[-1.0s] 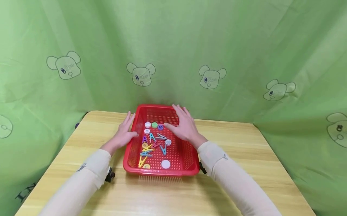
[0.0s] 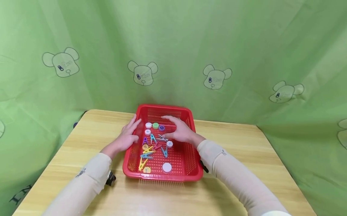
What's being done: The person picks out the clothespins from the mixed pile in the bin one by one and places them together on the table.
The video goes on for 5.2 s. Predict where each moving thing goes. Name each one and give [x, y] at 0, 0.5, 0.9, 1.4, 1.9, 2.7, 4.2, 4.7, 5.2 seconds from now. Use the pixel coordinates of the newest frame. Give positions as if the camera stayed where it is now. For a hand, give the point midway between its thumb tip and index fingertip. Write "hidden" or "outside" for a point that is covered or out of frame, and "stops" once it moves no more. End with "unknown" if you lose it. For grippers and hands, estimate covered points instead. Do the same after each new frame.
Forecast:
right hand: [171, 126] [170, 131] [173, 130] [174, 131] [173, 131] [174, 129] [172, 135] stops

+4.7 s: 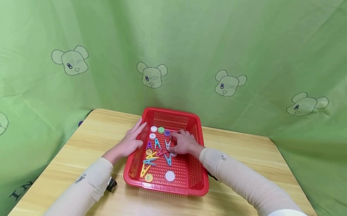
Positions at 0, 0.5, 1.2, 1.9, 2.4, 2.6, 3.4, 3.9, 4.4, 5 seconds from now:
pale blue-grey clothespin: [168, 144] [167, 144] [167, 145] [167, 145] [167, 141] [167, 139] [172, 133] [183, 128] [196, 125] [211, 127]
right hand: [178, 143] [177, 144] [176, 144] [177, 144] [177, 139] [177, 139] [182, 134] [192, 129] [206, 126] [220, 129]

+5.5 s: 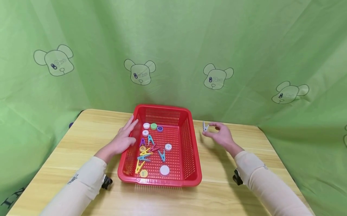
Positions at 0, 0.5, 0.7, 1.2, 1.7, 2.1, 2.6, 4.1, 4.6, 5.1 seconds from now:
pale blue-grey clothespin: [205, 127] [206, 132] [207, 133] stops
right hand: [214, 128] [215, 133] [216, 134] [216, 136] [215, 138] [211, 136] [215, 138] [218, 140] [220, 130] [215, 118]

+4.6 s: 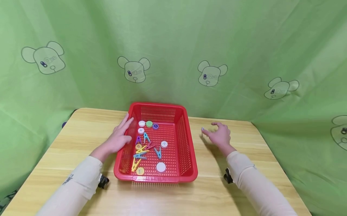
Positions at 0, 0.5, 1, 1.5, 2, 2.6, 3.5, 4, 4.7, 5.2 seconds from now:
right hand: [215, 127] [210, 114] [194, 106] [179, 102] [168, 104] [160, 115] [155, 127] [154, 133] [153, 136] [153, 137]

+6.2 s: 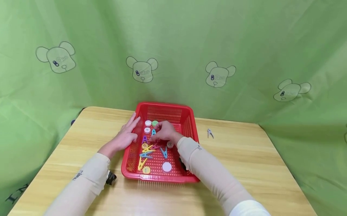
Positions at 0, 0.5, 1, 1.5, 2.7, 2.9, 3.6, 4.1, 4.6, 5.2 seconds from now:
turquoise clothespin: [153, 133] [156, 128] [159, 123] [163, 117] [186, 115] [190, 115] [204, 118] [211, 122] [216, 123] [219, 126]
right hand: [161, 134] [163, 129] [166, 124] [171, 118] [193, 117] [197, 117] [211, 120] [217, 123] [223, 125] [226, 127]

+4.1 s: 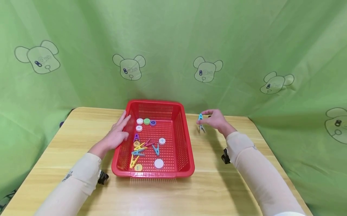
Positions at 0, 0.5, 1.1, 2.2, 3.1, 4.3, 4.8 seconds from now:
turquoise clothespin: [201, 117] [206, 118] [209, 121] [212, 126] [210, 128] stops
right hand: [207, 118] [213, 120] [216, 122] [217, 127] [216, 128] [219, 122] [215, 115]

